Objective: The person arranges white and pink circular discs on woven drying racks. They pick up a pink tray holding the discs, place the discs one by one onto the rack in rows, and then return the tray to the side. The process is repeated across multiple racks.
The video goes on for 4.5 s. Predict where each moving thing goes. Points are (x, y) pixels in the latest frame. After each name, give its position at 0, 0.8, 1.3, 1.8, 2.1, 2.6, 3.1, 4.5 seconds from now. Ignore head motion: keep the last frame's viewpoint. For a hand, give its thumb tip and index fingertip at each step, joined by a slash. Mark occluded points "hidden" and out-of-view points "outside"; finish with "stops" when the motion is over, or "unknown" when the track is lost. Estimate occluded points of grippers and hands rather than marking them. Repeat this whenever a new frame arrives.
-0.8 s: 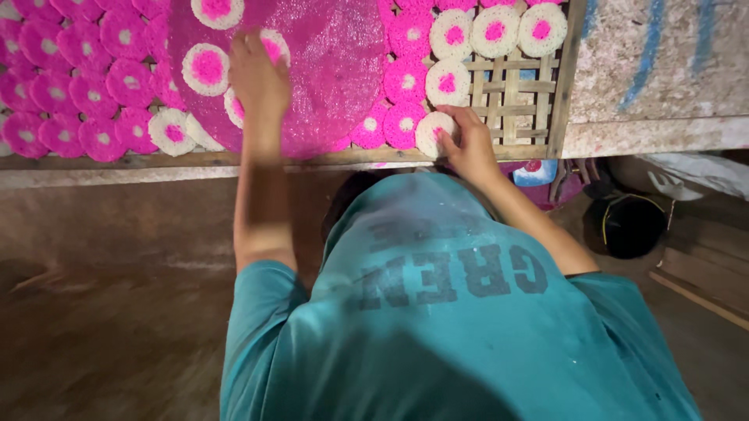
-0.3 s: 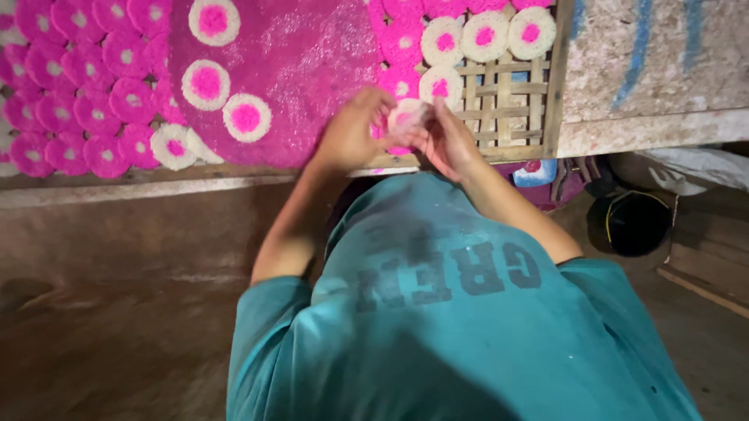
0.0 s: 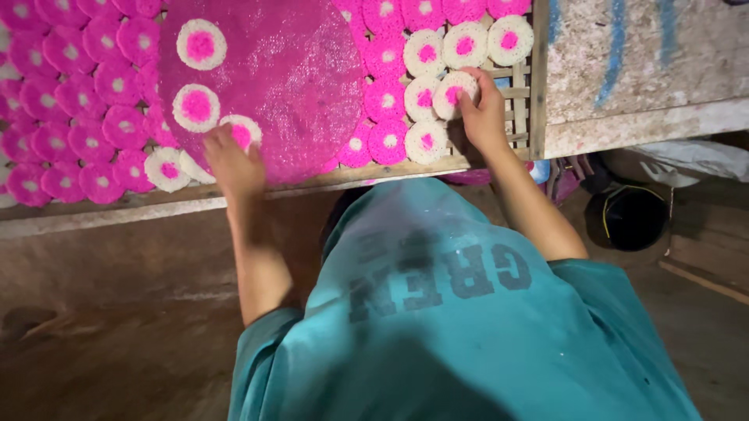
round pink mesh tray: (260, 77) (260, 77) (260, 77) (260, 77) (260, 77) (260, 77) (260, 77) outside
white disc with pink center: (239, 136) (431, 141) (464, 132) stops
white disc with pink center: (195, 106) (195, 106) (199, 105) (473, 112) (507, 76) (514, 77) stops
white disc with pink center: (201, 44) (201, 44) (201, 44) (201, 44) (200, 31) (287, 42) (495, 122) (557, 131)
left hand: (257, 141)/(222, 120) (306, 120)/(289, 101) (200, 107)/(184, 99) (323, 78)/(311, 59) (223, 26)/(176, 4) (298, 50)/(283, 48) (390, 105)/(366, 64) (348, 173)/(330, 163)
right hand: (457, 94)/(465, 71) (437, 140)/(431, 125) (468, 133)/(480, 106) (472, 114)/(477, 89) (504, 83)/(526, 52) (449, 100)/(441, 88) (498, 124)/(506, 105) outside

